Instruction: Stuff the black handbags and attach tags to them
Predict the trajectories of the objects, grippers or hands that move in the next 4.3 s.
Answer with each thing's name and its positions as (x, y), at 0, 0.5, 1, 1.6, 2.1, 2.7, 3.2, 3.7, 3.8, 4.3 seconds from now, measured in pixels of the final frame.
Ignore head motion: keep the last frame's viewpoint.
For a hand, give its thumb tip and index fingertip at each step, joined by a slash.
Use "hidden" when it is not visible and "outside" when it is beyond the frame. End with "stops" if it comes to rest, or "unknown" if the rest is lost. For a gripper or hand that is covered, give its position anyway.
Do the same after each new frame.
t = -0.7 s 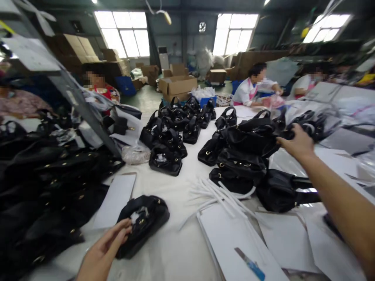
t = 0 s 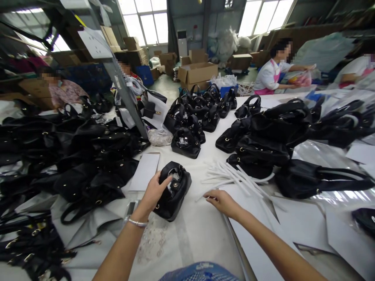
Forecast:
black handbag: (173, 191) (192, 229) (195, 241) (188, 237) (186, 231) (182, 246) (188, 266) (188, 273) stops
left hand: (172, 175)/(172, 172) (192, 222)/(193, 211) (203, 254)/(200, 239) (186, 258)/(190, 244) (147, 251)/(151, 245) (149, 252)/(155, 247) outside/(172, 238) (145, 250)/(150, 243) (145, 242)/(150, 236) (147, 250)/(154, 242)
right hand: (208, 199)/(203, 198) (209, 230)/(204, 224) (203, 237)/(199, 234) (205, 246)/(203, 228) (188, 267)/(180, 254) (185, 249)/(185, 244) outside/(186, 278) outside outside outside

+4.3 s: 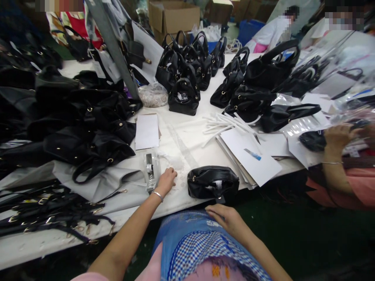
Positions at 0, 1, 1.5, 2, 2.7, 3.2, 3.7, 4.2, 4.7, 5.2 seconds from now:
black handbag: (213, 184) (213, 184) (213, 184) (213, 184) (204, 182) (204, 183) (207, 182) (208, 184) (209, 184) (213, 182)
thin white tag string: (175, 174) (187, 178) (192, 183) (196, 190) (197, 178) (194, 178) (192, 177) (190, 183) (188, 185) (187, 186)
left hand: (173, 184)/(178, 177) (182, 180)/(183, 179) unknown
right hand: (211, 213)/(204, 210) (198, 178)/(193, 178) (201, 194)/(197, 177) (206, 194)/(202, 193) (201, 179)/(201, 179) (197, 178)/(198, 179) (196, 181)/(194, 177) (204, 193)/(188, 182) (200, 203)/(196, 196) (191, 203)/(189, 185)

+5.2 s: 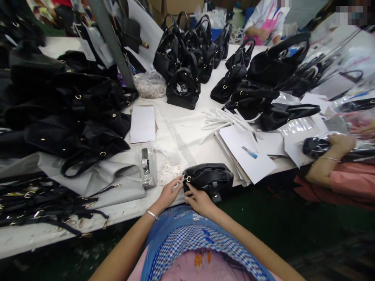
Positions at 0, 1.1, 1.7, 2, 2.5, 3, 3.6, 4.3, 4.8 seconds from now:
thin white tag string: (183, 183) (188, 189) (193, 193) (188, 187) (197, 191) (196, 190) (195, 189) (197, 188) (191, 188)
left hand: (182, 185)/(184, 187) (188, 191)/(188, 194) (193, 195)/(194, 197) (189, 187)/(189, 187) (196, 190)/(197, 189) (197, 190)/(197, 191) (195, 190)/(197, 185) (195, 191)/(199, 186) (198, 194)/(196, 186)
right hand: (186, 199)/(185, 182) (196, 199)/(189, 192) (199, 199)/(194, 199) (202, 194)/(196, 192) (201, 191)/(199, 190) (200, 191)/(197, 190) (199, 190)/(197, 189) (200, 191)/(197, 190) (202, 192)/(198, 190)

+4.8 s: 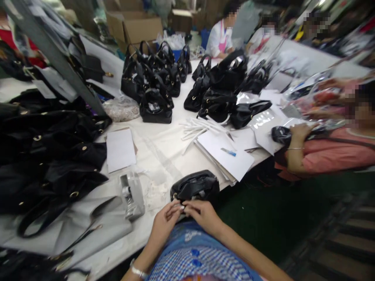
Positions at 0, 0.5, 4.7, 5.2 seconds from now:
black handbag: (195, 188) (195, 188) (224, 169) (211, 166)
left hand: (189, 211)/(188, 202) (181, 203)/(180, 195) (216, 161)/(213, 156) (207, 155)/(200, 146)
right hand: (193, 207)/(189, 206) (250, 202)/(243, 197) outside (232, 176)/(226, 172)

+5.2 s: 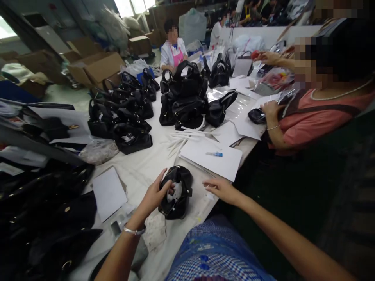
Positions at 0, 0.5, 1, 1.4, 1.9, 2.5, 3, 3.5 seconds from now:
left hand: (170, 180)/(166, 169) (179, 192)/(181, 190) (179, 188)/(178, 188) (182, 188)/(180, 188) (177, 187)/(177, 187) (172, 191)/(169, 187) (170, 189)/(170, 188) (169, 192)/(170, 191)
right hand: (207, 188)/(202, 183) (189, 193)/(190, 192) (181, 195)/(180, 190) (184, 192)/(178, 186) (186, 194)/(181, 189) (183, 195)/(179, 192) (179, 189)/(174, 192) (178, 190)/(174, 193)

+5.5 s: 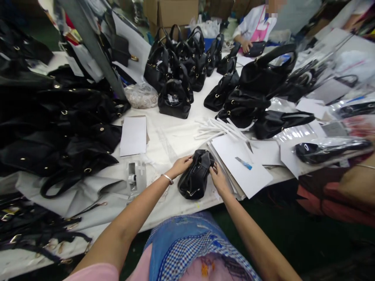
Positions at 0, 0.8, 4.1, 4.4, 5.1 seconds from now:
black handbag: (196, 176) (216, 184) hidden hidden hidden
black handbag: (175, 100) (175, 100) (176, 103) (178, 102) (208, 174)
left hand: (193, 159)/(194, 156) (220, 174)/(217, 177) unknown
right hand: (211, 167)/(213, 161) (235, 151)/(231, 148) (175, 85)/(176, 79) (182, 87)/(182, 85) (224, 168)/(216, 162)

